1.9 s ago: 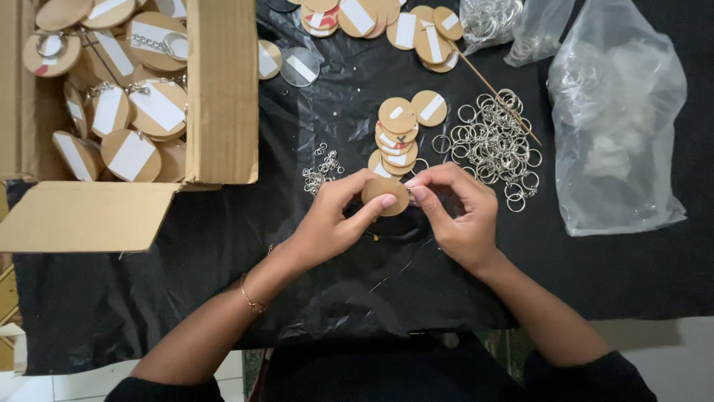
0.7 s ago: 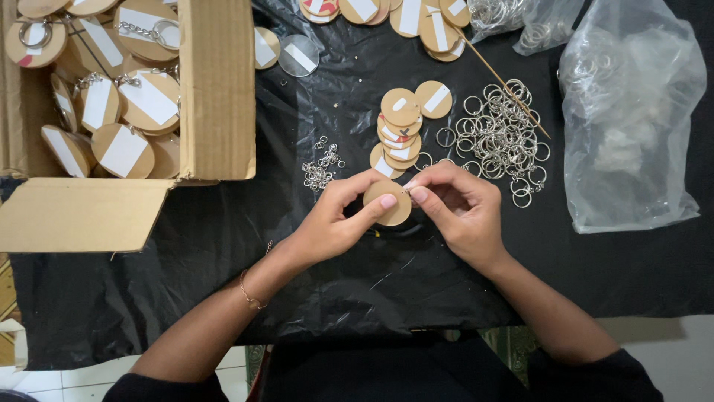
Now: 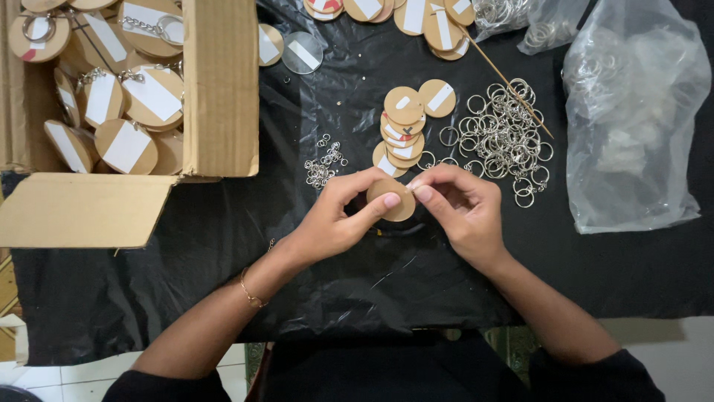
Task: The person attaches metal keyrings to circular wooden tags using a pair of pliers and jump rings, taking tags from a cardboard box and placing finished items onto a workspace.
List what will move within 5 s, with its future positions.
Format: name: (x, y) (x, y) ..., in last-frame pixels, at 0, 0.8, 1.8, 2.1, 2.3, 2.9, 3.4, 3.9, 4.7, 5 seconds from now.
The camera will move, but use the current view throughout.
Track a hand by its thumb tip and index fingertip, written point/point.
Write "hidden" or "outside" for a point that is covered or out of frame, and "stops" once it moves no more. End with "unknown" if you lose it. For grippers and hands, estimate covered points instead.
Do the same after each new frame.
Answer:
small metal jump ring: (411, 189) (408, 192) (401, 192) (402, 191) (400, 192) (401, 192) (405, 199) (406, 197) (407, 205) (409, 203)
right hand: (419, 186)/(415, 184) (414, 189)/(415, 193) (407, 190)/(405, 194) (407, 189)/(405, 196) (407, 191)/(405, 194) (409, 190)/(405, 189) (409, 191)/(408, 199) stops

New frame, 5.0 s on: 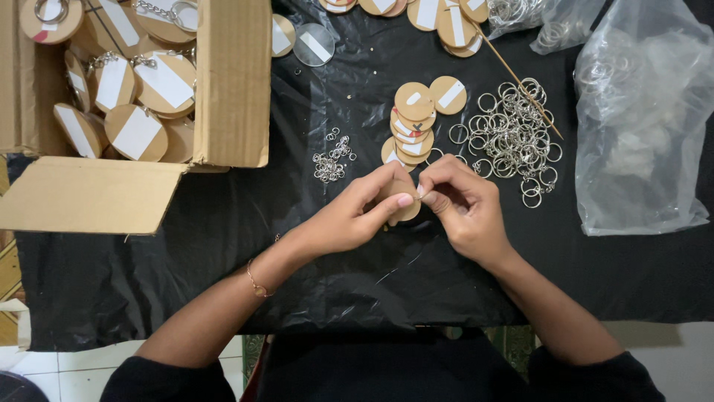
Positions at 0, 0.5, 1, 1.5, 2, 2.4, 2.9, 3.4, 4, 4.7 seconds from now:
left hand: (410, 199)/(412, 201) (409, 197)/(414, 198) (411, 200)/(413, 191) (406, 197)/(407, 194) (411, 196)/(405, 194) (410, 189)/(396, 188) (410, 195)/(405, 185) (407, 199)/(410, 193) (411, 199)/(405, 207) (404, 185)/(408, 187)
right hand: (420, 188)/(422, 196) (418, 187)/(421, 197) (417, 185)/(420, 193) (421, 183)/(418, 195) (434, 179)/(415, 193) (414, 194)/(421, 191) (414, 194)/(416, 188) (414, 206)/(420, 198) (412, 207)/(428, 208) (417, 193)/(421, 190)

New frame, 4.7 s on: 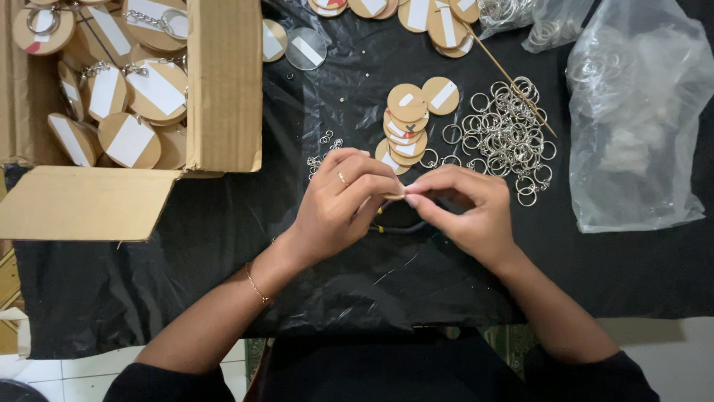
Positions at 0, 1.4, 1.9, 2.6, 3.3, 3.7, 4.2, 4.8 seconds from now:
round brown tag: (390, 195) (384, 193) (382, 192) (379, 198) (379, 202) (379, 202) (378, 201) (367, 193)
metal keyring with chain: hidden (551, 169) (521, 192) (433, 197) (410, 186) (410, 188) (414, 187) (409, 193)
left hand: (396, 186)/(400, 188) (399, 190)/(395, 191) (398, 191)/(394, 190) (396, 196)/(390, 194) (398, 199)/(391, 197) (398, 199)/(393, 197) (397, 199)/(391, 199) (389, 189)/(384, 182)
right hand: (409, 194)/(413, 190) (531, 161)/(529, 158) (530, 191)/(528, 193) (440, 184)/(435, 183) (415, 174)/(415, 171) (415, 175)/(415, 172) (418, 175)/(419, 172) (426, 186)/(419, 185)

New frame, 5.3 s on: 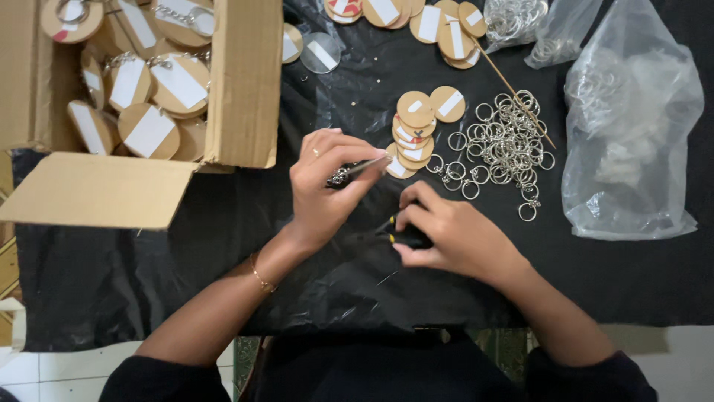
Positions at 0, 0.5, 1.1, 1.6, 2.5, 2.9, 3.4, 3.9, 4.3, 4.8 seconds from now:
round brown tag: (366, 165) (360, 144) (369, 164) stops
small metal jump ring: (389, 156) (380, 143) (389, 155) (389, 158) (391, 162) (391, 163) (391, 158) stops
metal keyring with chain: (389, 162) (379, 152) (390, 163) (392, 163) hidden hidden hidden (391, 166) (392, 167) hidden
black and yellow pliers: (389, 231) (430, 198) (416, 172) (417, 173) (421, 176) (421, 176) (419, 173) stops
left hand: (387, 163)/(382, 156) (372, 146)/(370, 144) (386, 161)/(382, 157) (386, 163)/(384, 157) (388, 168)/(387, 161) (389, 167)/(389, 160) (386, 162)/(386, 155) (384, 162)/(386, 155) (385, 162)/(387, 155) (391, 169)/(385, 158)
right hand: (399, 245)/(410, 228) (449, 200)/(418, 202) (426, 195)/(430, 207) (428, 191)/(433, 205) (435, 189)/(439, 200) (434, 190)/(437, 201) (433, 192)/(441, 203) (436, 188)/(441, 204) (437, 188)/(443, 200) (434, 185)/(441, 196)

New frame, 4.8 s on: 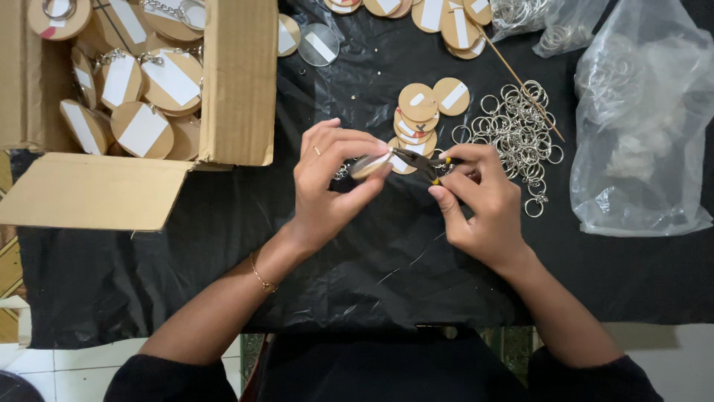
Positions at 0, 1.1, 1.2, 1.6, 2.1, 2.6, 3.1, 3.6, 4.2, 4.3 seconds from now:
round brown tag: (370, 165) (371, 164) (371, 164) (371, 166) (372, 165) (370, 159) (370, 145) (164, 116) (169, 129) (169, 129)
metal keyring with chain: hidden hidden hidden hidden hidden hidden (396, 167) (170, 81) hidden hidden
black and yellow pliers: (425, 165) (418, 174) (418, 174) (419, 176) (417, 174) (419, 172) (441, 160) (421, 171) (408, 198) (388, 205)
left hand: (391, 165)/(385, 154) (388, 159)/(387, 157) (388, 158)/(387, 156) (388, 158)/(388, 158) (389, 158)/(389, 158) (384, 153)/(383, 153) (387, 159)/(385, 155) (127, 101)/(131, 103) (118, 109)/(136, 91) (191, 111)/(195, 101)
right hand: (437, 181)/(444, 192) (427, 190)/(432, 206) (428, 192)/(433, 203) (430, 194)/(437, 204) (421, 192)/(428, 199) (428, 187)/(435, 198) (449, 188)/(448, 199) (427, 203)/(427, 209) (406, 221)/(412, 220) (399, 231)/(408, 228)

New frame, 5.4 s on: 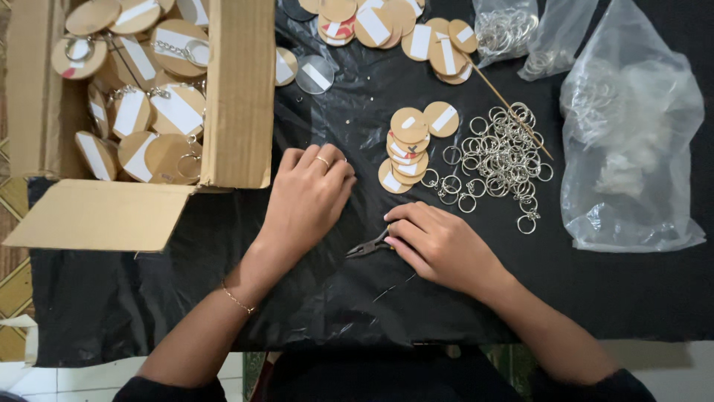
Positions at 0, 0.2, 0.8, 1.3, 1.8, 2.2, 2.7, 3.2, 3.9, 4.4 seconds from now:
small metal jump ring: hidden hidden (419, 210) (420, 207) (431, 193) (427, 188) (423, 188) (422, 193) (419, 198) (411, 202)
round brown tag: (408, 124) (408, 124) (408, 124) (413, 126) (397, 156) (405, 200) (405, 208) (404, 210) (401, 213) (391, 207)
left hand: (350, 179)/(347, 178) (361, 184)/(358, 181) (417, 211)/(419, 206) (416, 145)/(417, 115) (380, 142)/(388, 133) (403, 192)/(403, 174) (406, 201)/(407, 183) (403, 201)/(406, 185) (408, 208)/(407, 184) (410, 209)/(408, 189)
right hand: (389, 237)/(394, 236) (390, 235)/(391, 231) (418, 214)/(426, 215) (421, 210)/(428, 205) (435, 197)/(437, 189) (431, 191)/(436, 180) (428, 192)/(430, 180) (427, 202)/(429, 190) (418, 208)/(422, 208) (415, 207)/(416, 206)

